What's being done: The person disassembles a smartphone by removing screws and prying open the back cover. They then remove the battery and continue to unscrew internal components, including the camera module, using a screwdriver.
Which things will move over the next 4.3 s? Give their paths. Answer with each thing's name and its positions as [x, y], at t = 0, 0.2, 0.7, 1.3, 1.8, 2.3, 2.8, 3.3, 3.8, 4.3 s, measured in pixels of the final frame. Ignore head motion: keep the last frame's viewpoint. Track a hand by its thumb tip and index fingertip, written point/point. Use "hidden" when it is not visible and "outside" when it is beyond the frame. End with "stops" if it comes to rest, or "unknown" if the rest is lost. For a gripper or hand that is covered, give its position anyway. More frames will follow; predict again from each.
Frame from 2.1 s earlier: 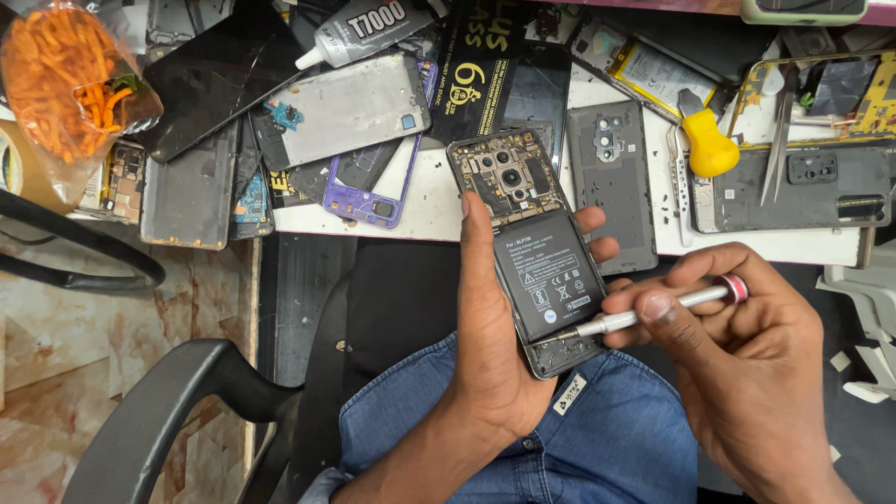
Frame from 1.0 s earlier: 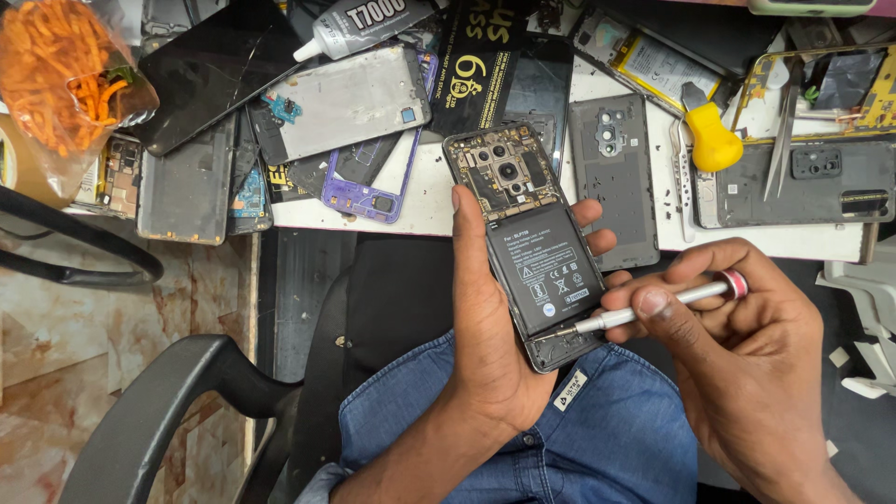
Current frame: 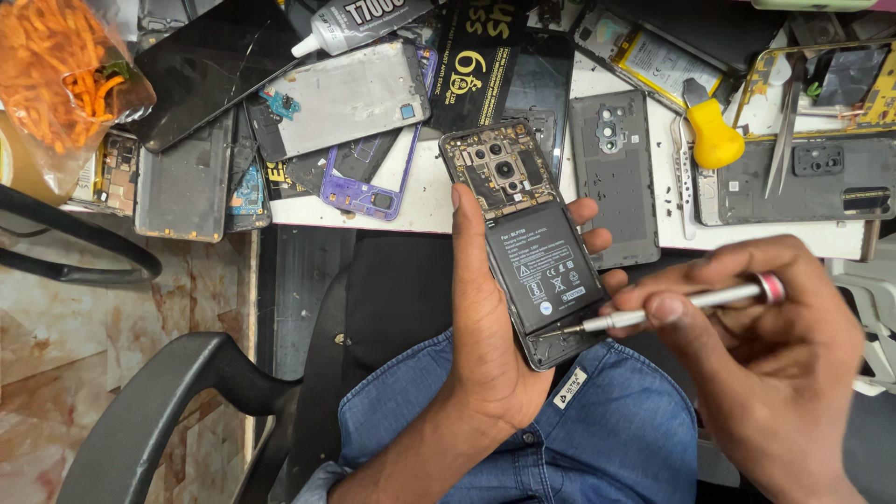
opened smartphone with exposed battery: [529, 244] [531, 245] [550, 253] [547, 256] [547, 257] [545, 263] [518, 253] [518, 256] [506, 236] [512, 228]
silver screwdriver with red cap: [672, 308] [684, 353] [690, 379] [683, 372] [675, 374] [662, 374] [720, 199] [694, 191] [722, 278] [664, 321]
left hand: [445, 204]/[585, 211] [452, 209]/[562, 198] [477, 224]/[580, 215] [465, 222]/[574, 210] [466, 220]/[576, 213] [468, 223]/[575, 226] [448, 207]/[548, 209] [453, 208]/[547, 211] [427, 195]/[533, 188] [428, 194]/[547, 178]
right hand: [672, 297]/[698, 277] [672, 350]/[725, 331] [627, 405]/[634, 332] [649, 374]/[695, 336] [660, 405]/[664, 334] [620, 370]/[689, 362] [711, 198]/[739, 204] [689, 193]/[711, 197] [743, 271]/[785, 266] [670, 320]/[704, 319]

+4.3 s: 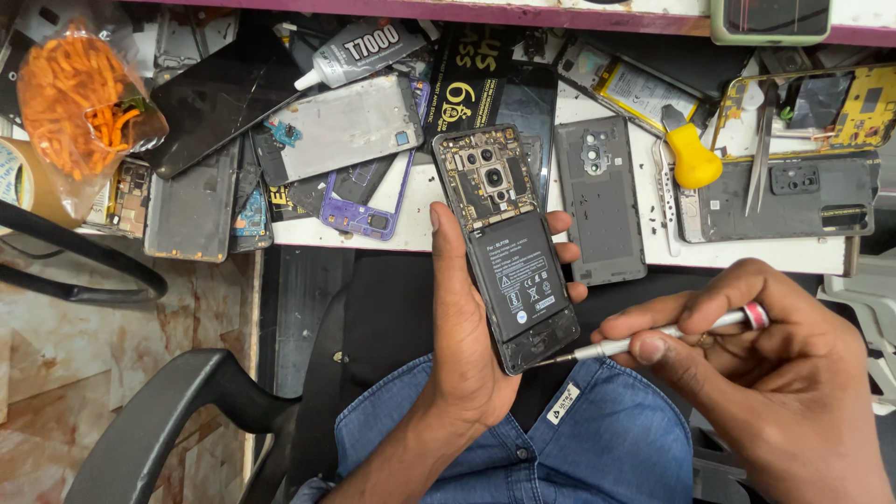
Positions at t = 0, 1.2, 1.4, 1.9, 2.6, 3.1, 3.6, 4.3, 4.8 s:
opened smartphone with exposed battery: [505, 249] [509, 258] [519, 260] [525, 267] [543, 267] [527, 270] [515, 274] [510, 254] [511, 216]
silver screwdriver with red cap: [652, 337] [638, 381] [659, 389] [637, 393] [666, 384] [777, 218] [688, 225] [735, 214] [703, 278]
left hand: [426, 218]/[538, 202] [435, 228]/[533, 207] [448, 229]/[547, 214] [450, 231]/[555, 227] [444, 220]/[591, 229] [444, 226]/[563, 221] [448, 234]/[541, 229] [450, 214]/[544, 217] [423, 179]/[535, 159]
right hand: [658, 336]/[690, 335] [636, 386]/[665, 387] [597, 391]/[652, 346] [610, 401]/[633, 339] [688, 382]/[733, 391] [774, 196]/[819, 206] [675, 224]/[692, 217] [739, 207]/[769, 198] [718, 272]/[737, 255]

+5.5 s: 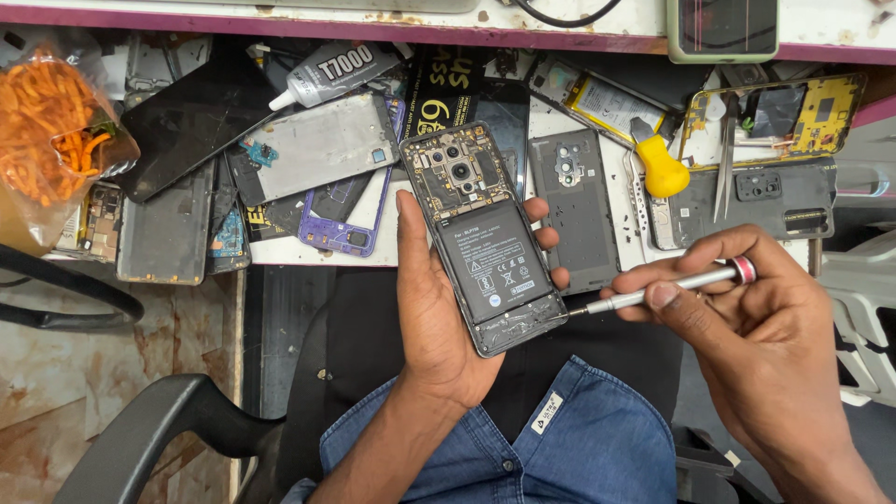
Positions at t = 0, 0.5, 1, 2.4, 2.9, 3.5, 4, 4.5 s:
opened smartphone with exposed battery: [484, 238] [483, 240] [482, 241] [503, 221] [507, 219] [505, 218] [505, 217] [511, 222]
silver screwdriver with red cap: [654, 293] [648, 294] [658, 303] [715, 345] [701, 333] [701, 335] [694, 344] [667, 369]
left hand: [389, 206]/[505, 181] [393, 207]/[503, 183] [396, 207]/[501, 184] [551, 320]/[532, 206] [552, 323]/[534, 204] [549, 326]/[534, 205] [548, 324]/[533, 205] [557, 327]/[533, 212]
right hand: [668, 286]/[679, 269] [662, 287]/[674, 268] [669, 303]/[693, 279] [692, 350]/[753, 318] [687, 332]/[739, 302] [687, 343]/[739, 304] [684, 347]/[736, 321] [614, 394]/[634, 339]

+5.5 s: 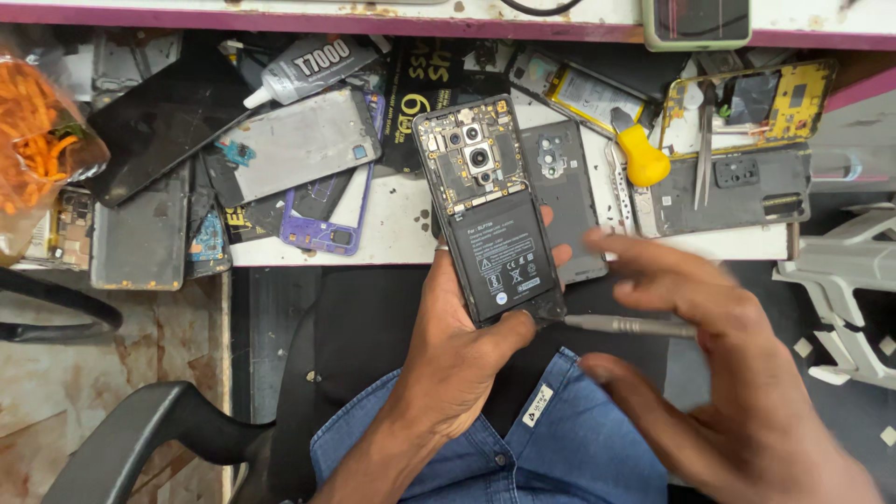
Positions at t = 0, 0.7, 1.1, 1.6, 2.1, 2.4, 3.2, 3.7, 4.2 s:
opened smartphone with exposed battery: [490, 218] [492, 218] [495, 228] [439, 225] [437, 231] [447, 233] [452, 210] stops
silver screwdriver with red cap: [651, 326] [643, 349] [626, 363] [682, 272] [622, 221] [617, 213] [663, 264] [651, 266] [647, 274]
left hand: [532, 320]/[516, 210] [527, 326]/[517, 209] [523, 335]/[515, 220] [488, 309]/[460, 211] [487, 312]/[457, 219] [490, 315]/[465, 218] [501, 295]/[470, 188] stops
right hand: [611, 360]/[647, 311] [603, 374]/[627, 315] [577, 355]/[615, 325] [646, 269]/[690, 262] [612, 225]/[617, 216] [613, 213]/[623, 206] [683, 249]/[695, 235] [667, 254]/[676, 240] [659, 272]/[680, 254]

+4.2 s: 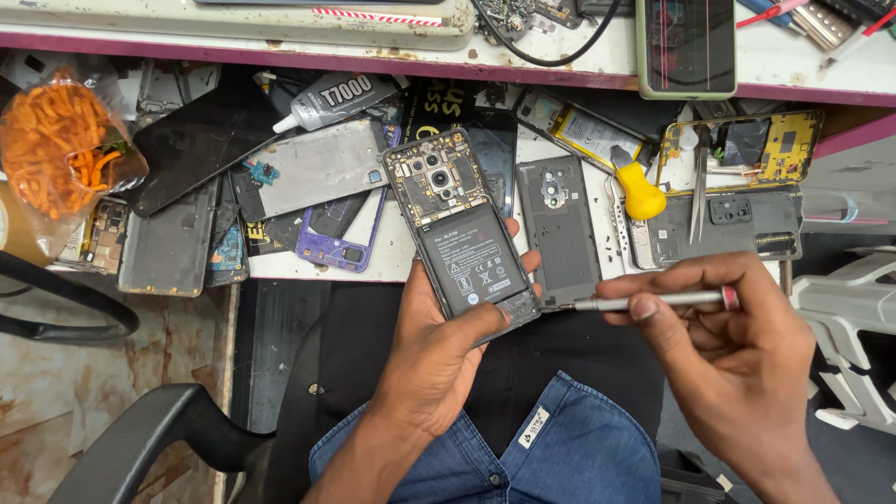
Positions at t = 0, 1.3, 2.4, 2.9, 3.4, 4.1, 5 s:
opened smartphone with exposed battery: [462, 238] [477, 240] [484, 245] [483, 247] [486, 247] [487, 249] [476, 274]
silver screwdriver with red cap: [641, 302] [652, 348] [670, 343] [669, 335] [656, 357] [635, 373] [644, 374]
left hand: [502, 317]/[478, 218] [518, 330]/[499, 224] [524, 336]/[501, 233] [526, 340]/[502, 240] [532, 340]/[507, 235] [533, 345]/[505, 237] [522, 355]/[494, 249]
right hand: [652, 300]/[671, 285] [604, 357]/[656, 322] [611, 351]/[681, 312] [639, 369]/[687, 322] [626, 377]/[677, 343] [633, 369]/[675, 363] [596, 402]/[611, 377]

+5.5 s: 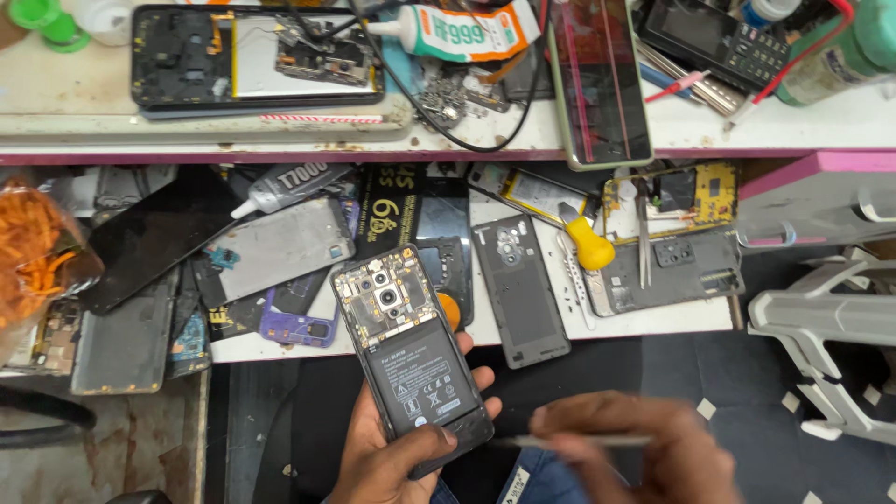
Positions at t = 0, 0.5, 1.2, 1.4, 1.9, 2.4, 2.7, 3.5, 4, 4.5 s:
opened smartphone with exposed battery: [412, 358] [348, 339] [340, 324] [346, 326] [386, 353] [485, 461] [497, 465] [496, 467] [492, 486] [489, 495]
silver screwdriver with red cap: [595, 440] [539, 328] [495, 278] [483, 264] [622, 324] [620, 396] [621, 404] [589, 387] [579, 402] [575, 398]
black inner cover with orange coil: [444, 294] [444, 294] [426, 307] [429, 313] [536, 376] [506, 446] [516, 457] [504, 454] [498, 475] [494, 485]
left hand: [444, 438]/[426, 331] [369, 357]/[373, 319] [312, 314]/[365, 301] [311, 317]/[367, 299] [330, 353]/[407, 319] [472, 470]/[498, 392] [488, 455]/[511, 400] [460, 438]/[504, 397] [430, 408]/[505, 425] [444, 411]/[482, 424]
right hand: [561, 434]/[600, 411] [487, 328]/[497, 325] [430, 300]/[450, 249] [442, 272]/[446, 244] [578, 299]/[577, 282] [558, 387]/[558, 351] [553, 395]/[552, 355] [537, 396]/[527, 351] [533, 402]/[527, 373] [536, 398]/[523, 380]

